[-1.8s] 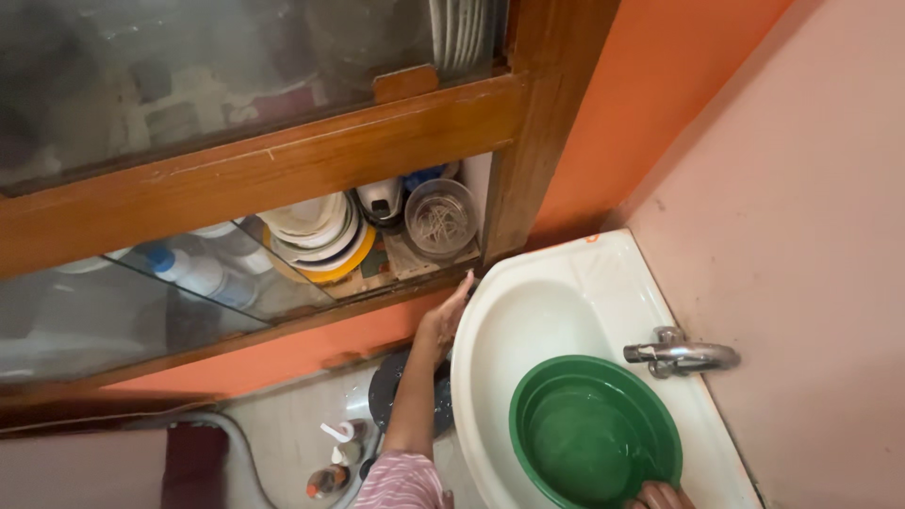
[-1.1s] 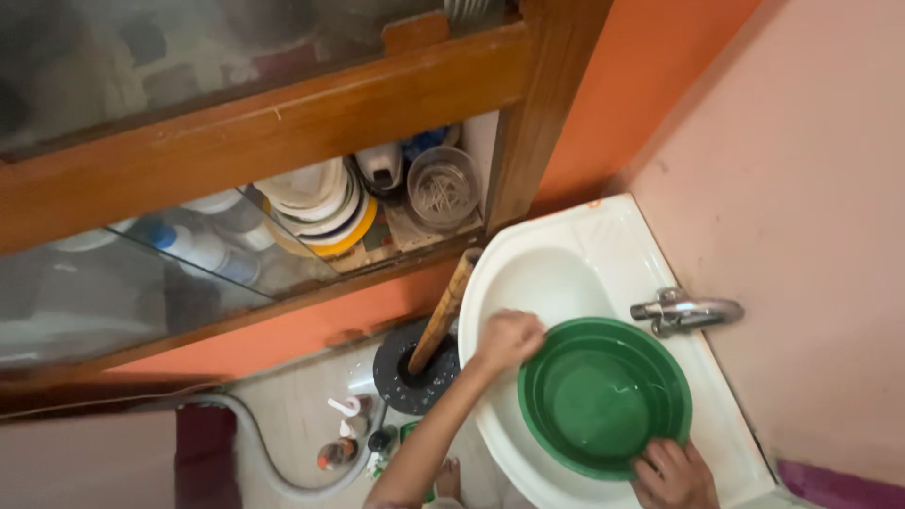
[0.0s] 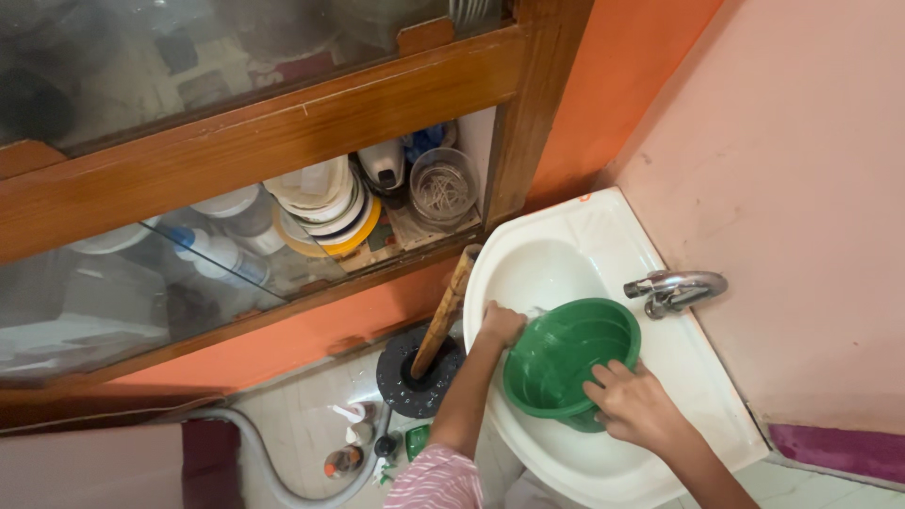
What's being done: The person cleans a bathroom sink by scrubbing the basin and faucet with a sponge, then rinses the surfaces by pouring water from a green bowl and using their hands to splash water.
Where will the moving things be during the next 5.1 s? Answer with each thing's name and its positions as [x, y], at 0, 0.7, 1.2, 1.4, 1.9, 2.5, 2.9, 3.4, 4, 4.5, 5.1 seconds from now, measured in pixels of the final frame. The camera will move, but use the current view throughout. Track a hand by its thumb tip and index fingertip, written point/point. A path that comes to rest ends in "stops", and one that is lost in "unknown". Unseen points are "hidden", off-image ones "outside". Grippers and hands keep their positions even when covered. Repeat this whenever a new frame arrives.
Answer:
green plastic bowl: [571, 361] [605, 367] [625, 356] [634, 411] [659, 367] [694, 329] [691, 349] [691, 449] [607, 393] [661, 486] [630, 426]
left hand: [515, 335]/[513, 328] [517, 350]/[515, 318] [522, 360]/[512, 325] [534, 363]/[524, 343] [617, 269]/[624, 281] [623, 273]/[635, 281] [602, 290]/[605, 288] [548, 389]/[539, 337] [526, 394]/[520, 349] [556, 392]/[541, 345] [522, 357]/[516, 341]
right hand: [605, 418]/[594, 392] [612, 402]/[630, 368] [616, 405]/[642, 392] [633, 459]/[661, 436] [676, 430]/[714, 421] [739, 399]/[767, 386] [726, 425]/[762, 419] [699, 479]/[723, 458] [573, 440]/[566, 396] [644, 486]/[673, 458] [693, 455]/[649, 431]

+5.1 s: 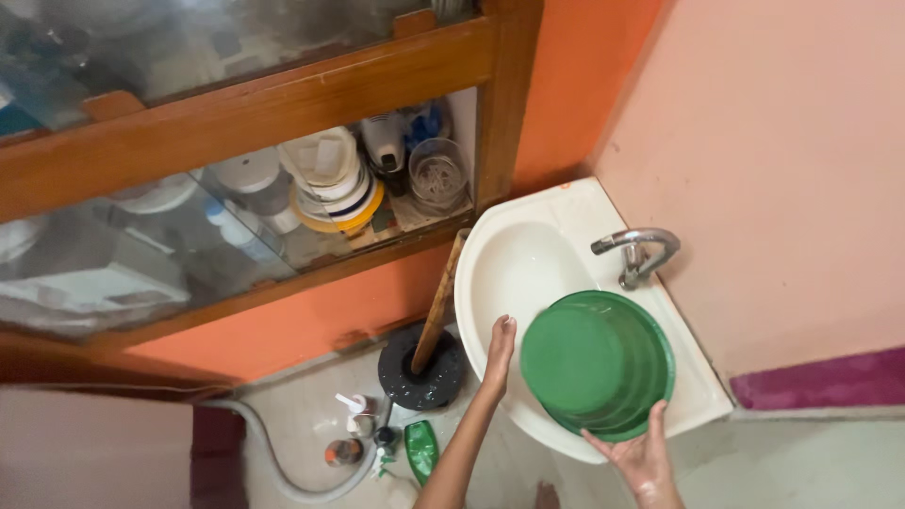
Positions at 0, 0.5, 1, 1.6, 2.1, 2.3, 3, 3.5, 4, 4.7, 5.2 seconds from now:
green plastic bowl: [597, 365] [471, 238] [326, 152] [323, 146] [323, 146] [323, 146] hidden hidden hidden hidden hidden
left hand: [509, 324]/[505, 317] [458, 324]/[443, 313] [424, 317]/[402, 298] [426, 313]/[404, 291] [577, 379]/[558, 334] [659, 430]/[650, 371] outside/[900, 469] outside outside outside outside/[881, 136]
right hand: [659, 403]/[624, 392] [501, 301]/[505, 292] [369, 185]/[366, 174] [403, 242]/[407, 186] [584, 398]/[599, 343] [665, 444]/[688, 387] outside outside outside outside outside

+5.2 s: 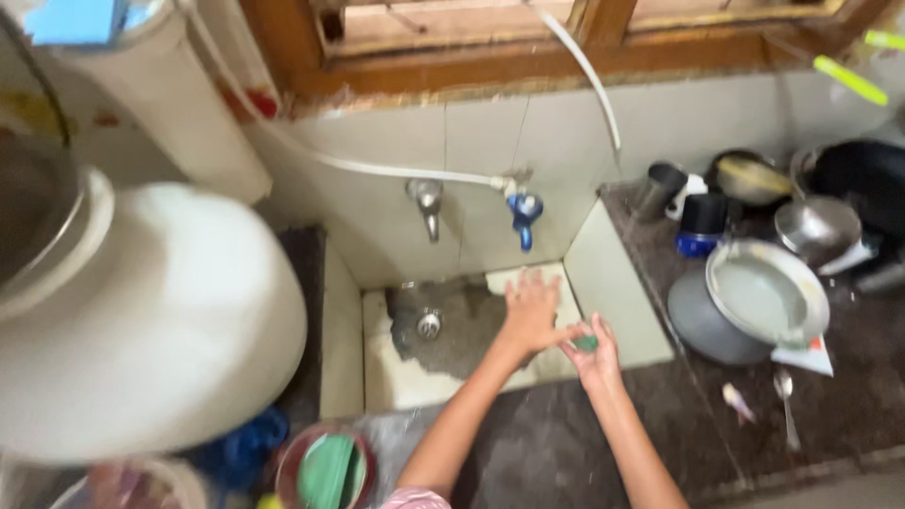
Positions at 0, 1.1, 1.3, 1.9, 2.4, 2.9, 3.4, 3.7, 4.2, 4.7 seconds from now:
small green scrub pad: [584, 342] hidden hidden hidden [567, 271] [573, 277] [579, 288] [583, 296] [590, 310] [600, 330]
blue tap handle: [526, 206] [580, 169] [581, 155] [611, 122] [611, 122] [611, 122] [611, 122] [598, 193] [609, 196] [587, 238]
left hand: [585, 333]/[554, 276] [578, 215]/[541, 199] [584, 218]/[538, 196] [529, 244]/[514, 258] [560, 260]/[545, 261] [556, 254]/[566, 261] [573, 245]/[550, 246] [612, 243]/[581, 241] [598, 252]/[586, 238] [589, 261]/[573, 254]
right hand: [597, 314]/[593, 319] [533, 249]/[519, 255] [530, 243]/[514, 245] [522, 261]/[512, 265] [557, 259]/[549, 259] [574, 292]/[571, 272] [564, 282]/[549, 288] [561, 282]/[550, 286] [586, 329]/[576, 328] [596, 352]/[585, 340]

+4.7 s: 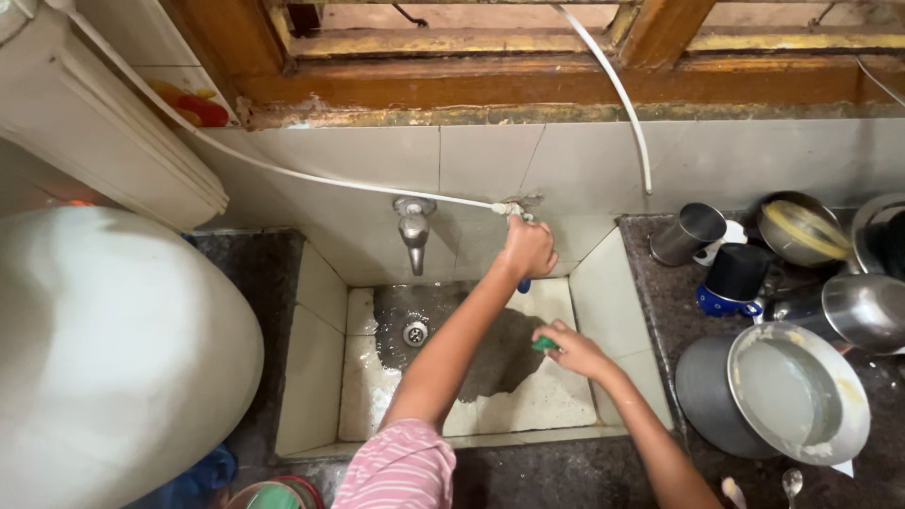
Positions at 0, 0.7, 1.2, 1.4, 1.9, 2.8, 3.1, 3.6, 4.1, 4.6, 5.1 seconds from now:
small green scrub pad: [544, 344] [512, 321] [346, 377] [349, 374] [349, 366] [353, 368] [351, 374] [364, 446] outside outside outside
blue tap handle: [530, 250] [516, 175] [516, 175] [516, 175] [516, 175] [516, 175] [516, 175] [516, 175] [516, 175] [516, 175] hidden
left hand: [553, 252]/[536, 243] [501, 362]/[476, 326] [312, 410]/[311, 369] [280, 403]/[305, 365] [299, 415]/[307, 372] [292, 425]/[307, 378] [293, 426]/[305, 381] [304, 454]/[292, 415] outside outside outside
right hand: [548, 353]/[538, 338] [526, 333]/[516, 319] [379, 373]/[362, 366] [364, 370]/[348, 355] [359, 359]/[345, 339] [357, 362]/[363, 357] [355, 364]/[363, 358] [377, 423]/[369, 430] outside outside outside

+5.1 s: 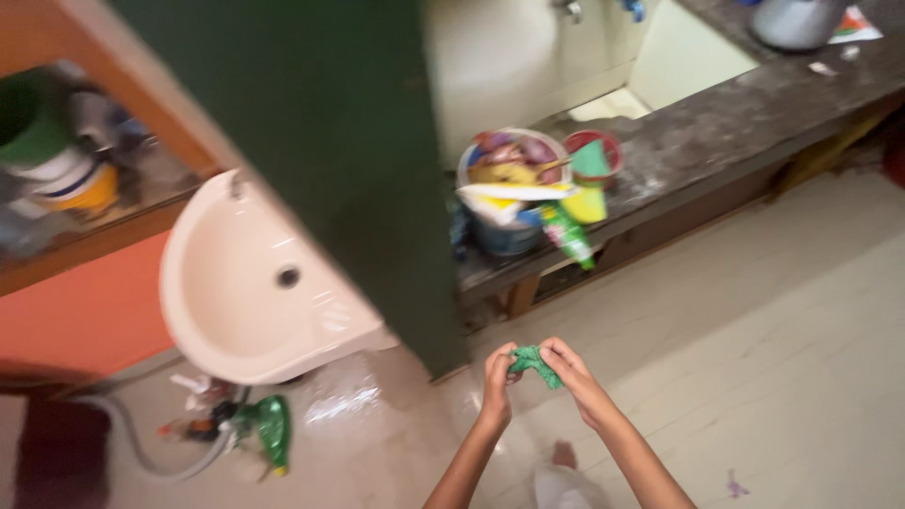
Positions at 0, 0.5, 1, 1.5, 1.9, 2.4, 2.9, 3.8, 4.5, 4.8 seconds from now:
small green scrub pad: [534, 363] [369, 390] [326, 368] [317, 303] [295, 274] [284, 279] [305, 279] [399, 253] [389, 261] [386, 237]
left hand: [505, 357]/[515, 356] [366, 394]/[371, 401] [313, 370]/[322, 365] [290, 294]/[296, 298] [278, 274]/[274, 279] [273, 270]/[274, 276] [278, 264]/[281, 270] [273, 264]/[266, 242] stops
right hand: [546, 352]/[541, 357] [378, 403]/[386, 387] [346, 366]/[352, 343] [329, 289]/[327, 297] [317, 269]/[314, 275] [301, 269]/[297, 277] [324, 272]/[315, 270] [369, 279]/[394, 256] [359, 284]/[391, 260] [354, 264]/[384, 242]

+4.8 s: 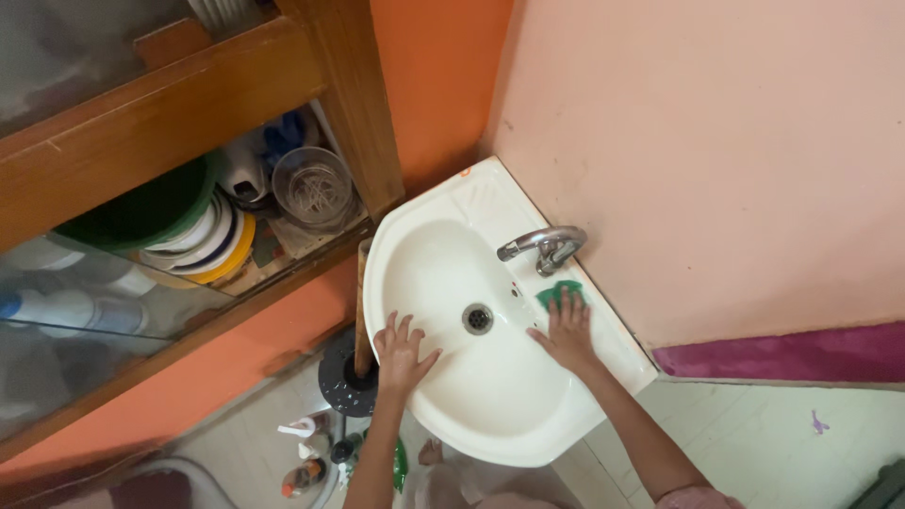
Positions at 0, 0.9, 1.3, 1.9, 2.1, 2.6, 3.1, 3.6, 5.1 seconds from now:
small green scrub pad: [560, 294] [563, 339] [563, 305] [531, 305] [580, 305] [597, 335] [555, 349] [579, 305] [595, 335]
left hand: [437, 352]/[421, 336] [432, 345]/[416, 341] [433, 341]/[419, 342] [427, 346]/[414, 348] [426, 340]/[411, 344] stops
right hand: [530, 334]/[554, 298] [552, 357]/[560, 334] [543, 333]/[558, 305] [526, 337]/[529, 308] [559, 323]/[579, 300] [581, 352]/[595, 323] [551, 364]/[555, 336] [576, 316]/[580, 303] [557, 368]/[590, 332]

